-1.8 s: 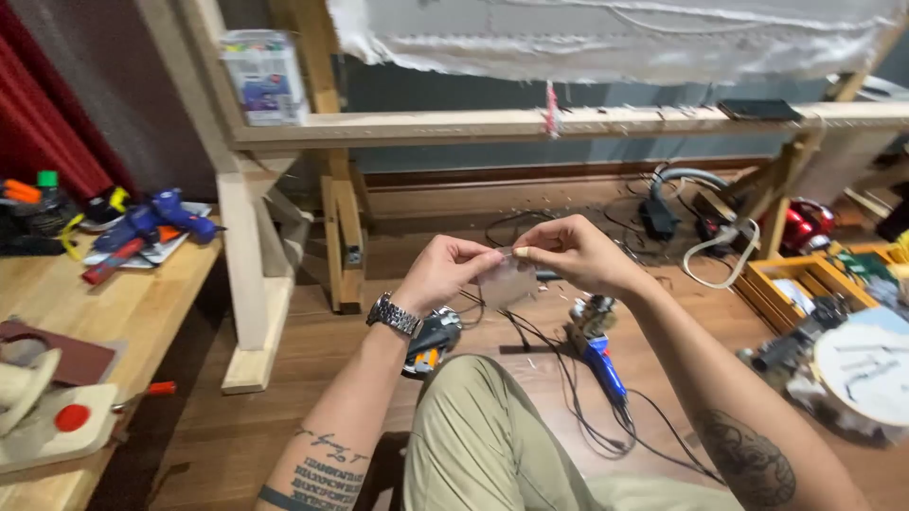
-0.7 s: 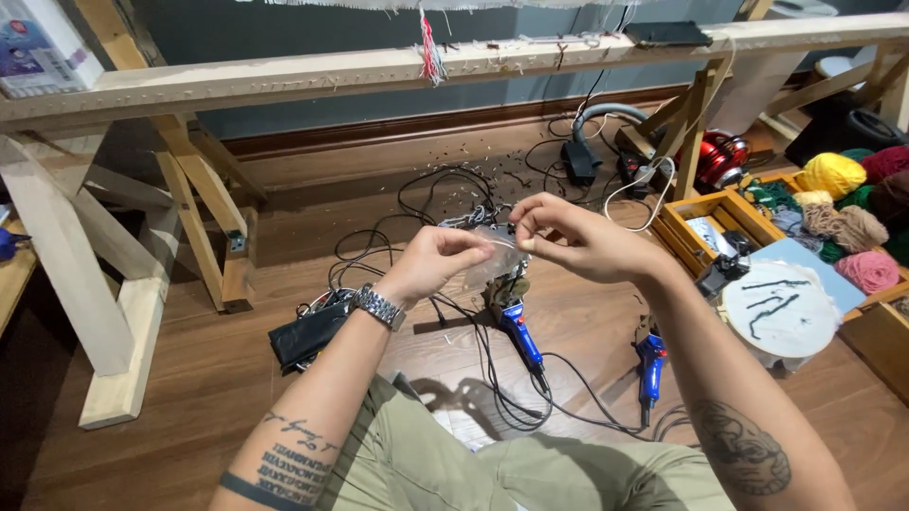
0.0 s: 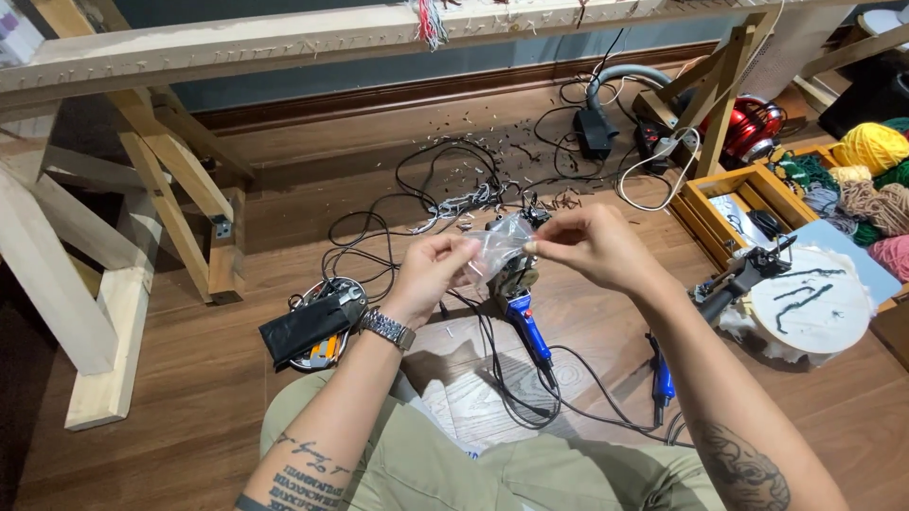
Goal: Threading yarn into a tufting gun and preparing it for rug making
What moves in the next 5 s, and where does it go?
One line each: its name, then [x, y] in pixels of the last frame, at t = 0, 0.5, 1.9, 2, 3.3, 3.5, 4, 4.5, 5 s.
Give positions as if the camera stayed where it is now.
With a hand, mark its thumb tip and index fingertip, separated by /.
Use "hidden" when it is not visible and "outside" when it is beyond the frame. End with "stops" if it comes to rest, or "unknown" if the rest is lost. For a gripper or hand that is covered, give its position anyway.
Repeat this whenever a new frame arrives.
small clear plastic bag: [500, 248] [499, 266] [515, 267] [510, 269] [448, 273] [444, 276] [435, 266] [438, 283] [422, 314]
left hand: [476, 244]/[478, 242] [467, 249]/[483, 260] [489, 268]/[487, 260] [482, 271]/[486, 263] [426, 284]/[417, 272] [424, 283]/[412, 271] [421, 278]/[408, 270] [421, 283]/[410, 274] [414, 320]/[409, 300]
right hand: [533, 252]/[530, 246] [533, 295]/[526, 270] [523, 286]/[508, 264] [523, 284]/[505, 268] [481, 299]/[466, 283] [471, 306]/[465, 288] [455, 320]/[446, 284] [453, 308]/[437, 294] [538, 258]/[546, 250]

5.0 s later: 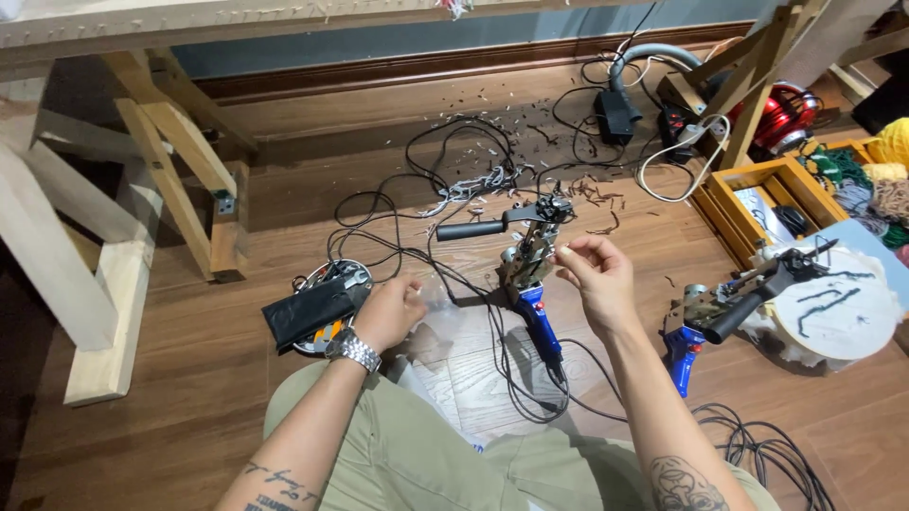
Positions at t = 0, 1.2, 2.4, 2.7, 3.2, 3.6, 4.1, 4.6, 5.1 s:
tufting gun with blue handle: [527, 273] [548, 257] [546, 260] [548, 260] [553, 257] stops
left hand: [425, 308]/[420, 287] [567, 231]/[550, 212] [572, 228]/[554, 210] [571, 228]/[554, 212] [576, 226]/[556, 212] [574, 227]/[556, 211] [573, 226]/[555, 210] [570, 216]/[557, 210] [569, 216]/[557, 209]
right hand: [560, 250]/[569, 242] [592, 226]/[604, 201] [593, 214]/[588, 198] [589, 209]/[591, 191] [603, 196]/[594, 204] [599, 182]/[583, 220] [598, 184]/[570, 236] [607, 173]/[571, 236] [595, 167]/[581, 233]

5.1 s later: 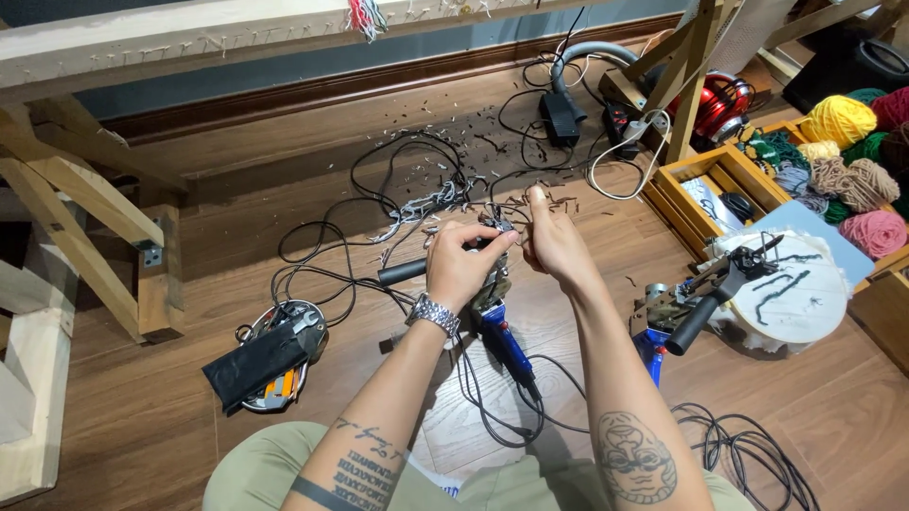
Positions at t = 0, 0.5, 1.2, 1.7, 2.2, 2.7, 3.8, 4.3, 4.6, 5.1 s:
left hand: [514, 239]/[502, 231] [514, 236]/[502, 231] [515, 236]/[505, 231] [514, 235]/[505, 232] [514, 233]/[506, 232] [512, 232]/[506, 235] [508, 239]/[508, 238] [516, 232]/[512, 233] [502, 230]/[502, 234] [502, 222]/[505, 199]
right hand: [533, 185]/[528, 255] [533, 184]/[520, 255] [538, 186]/[521, 253] [538, 192]/[531, 243] [573, 174]/[551, 201] [562, 171]/[538, 201] [521, 232]/[509, 236] [538, 224]/[540, 219] [516, 240]/[519, 238] [524, 247]/[522, 236]

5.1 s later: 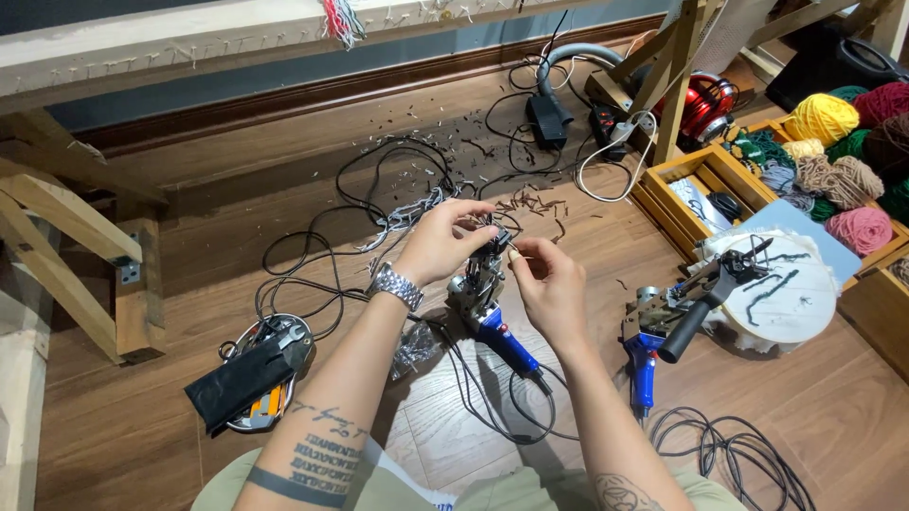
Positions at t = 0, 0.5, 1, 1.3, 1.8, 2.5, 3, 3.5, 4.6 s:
left hand: [491, 232]/[494, 207] [488, 230]/[494, 207] [479, 229]/[493, 208] [490, 243]/[508, 226] [492, 239]/[503, 229] [492, 236]/[503, 229] [492, 236]/[503, 230] [491, 234]/[503, 230] [487, 231]/[492, 202]

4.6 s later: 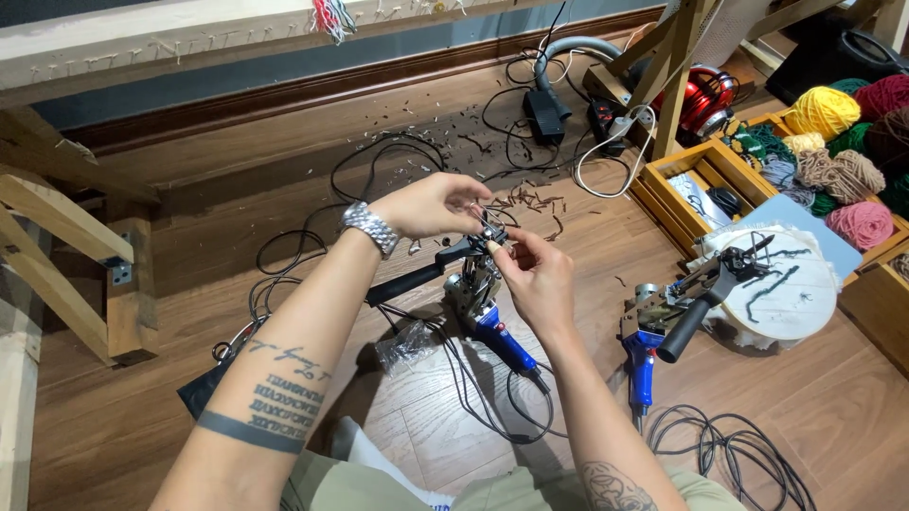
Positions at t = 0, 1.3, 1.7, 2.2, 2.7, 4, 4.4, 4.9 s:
left hand: [483, 227]/[488, 198] [485, 207]/[482, 203] [485, 200]/[482, 200] [478, 239]/[503, 224] [484, 244]/[501, 226] [492, 250]/[508, 236] [495, 252]/[508, 239] [480, 240]/[493, 199]
right hand: [493, 251]/[500, 233] [489, 249]/[501, 233] [489, 248]/[501, 233] [489, 252]/[499, 235] [492, 255]/[501, 232] [496, 257]/[502, 237] [515, 235]/[526, 223] [516, 234]/[521, 234]

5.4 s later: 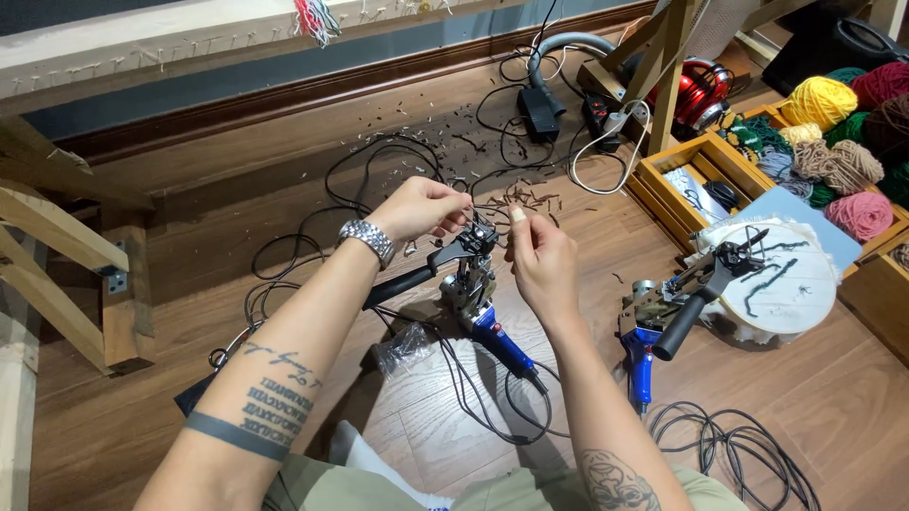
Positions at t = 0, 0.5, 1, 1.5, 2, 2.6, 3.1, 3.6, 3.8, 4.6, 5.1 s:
tufting gun with blue handle: [472, 294] [470, 294] [471, 295] [470, 296] [472, 301] [477, 304] [477, 304] [472, 312] [473, 308] [466, 315] [465, 310]
left hand: [468, 203]/[472, 207] [491, 213]/[475, 225] [495, 239]/[472, 221] [497, 239]/[473, 221] [502, 241]/[474, 234] [512, 238]/[472, 250] [517, 242]/[477, 251] [519, 243]/[475, 247] [522, 245]/[475, 247] [516, 241]/[475, 244] [500, 247]/[478, 240]
right hand: [512, 208]/[507, 247] [511, 205]/[499, 264] [524, 200]/[499, 254] [522, 202]/[499, 257] [523, 200]/[497, 260] [525, 199]/[495, 257] [523, 203]/[497, 258] [524, 203]/[504, 258] [525, 201]/[505, 260] [525, 215]/[501, 244] [525, 223]/[505, 239]

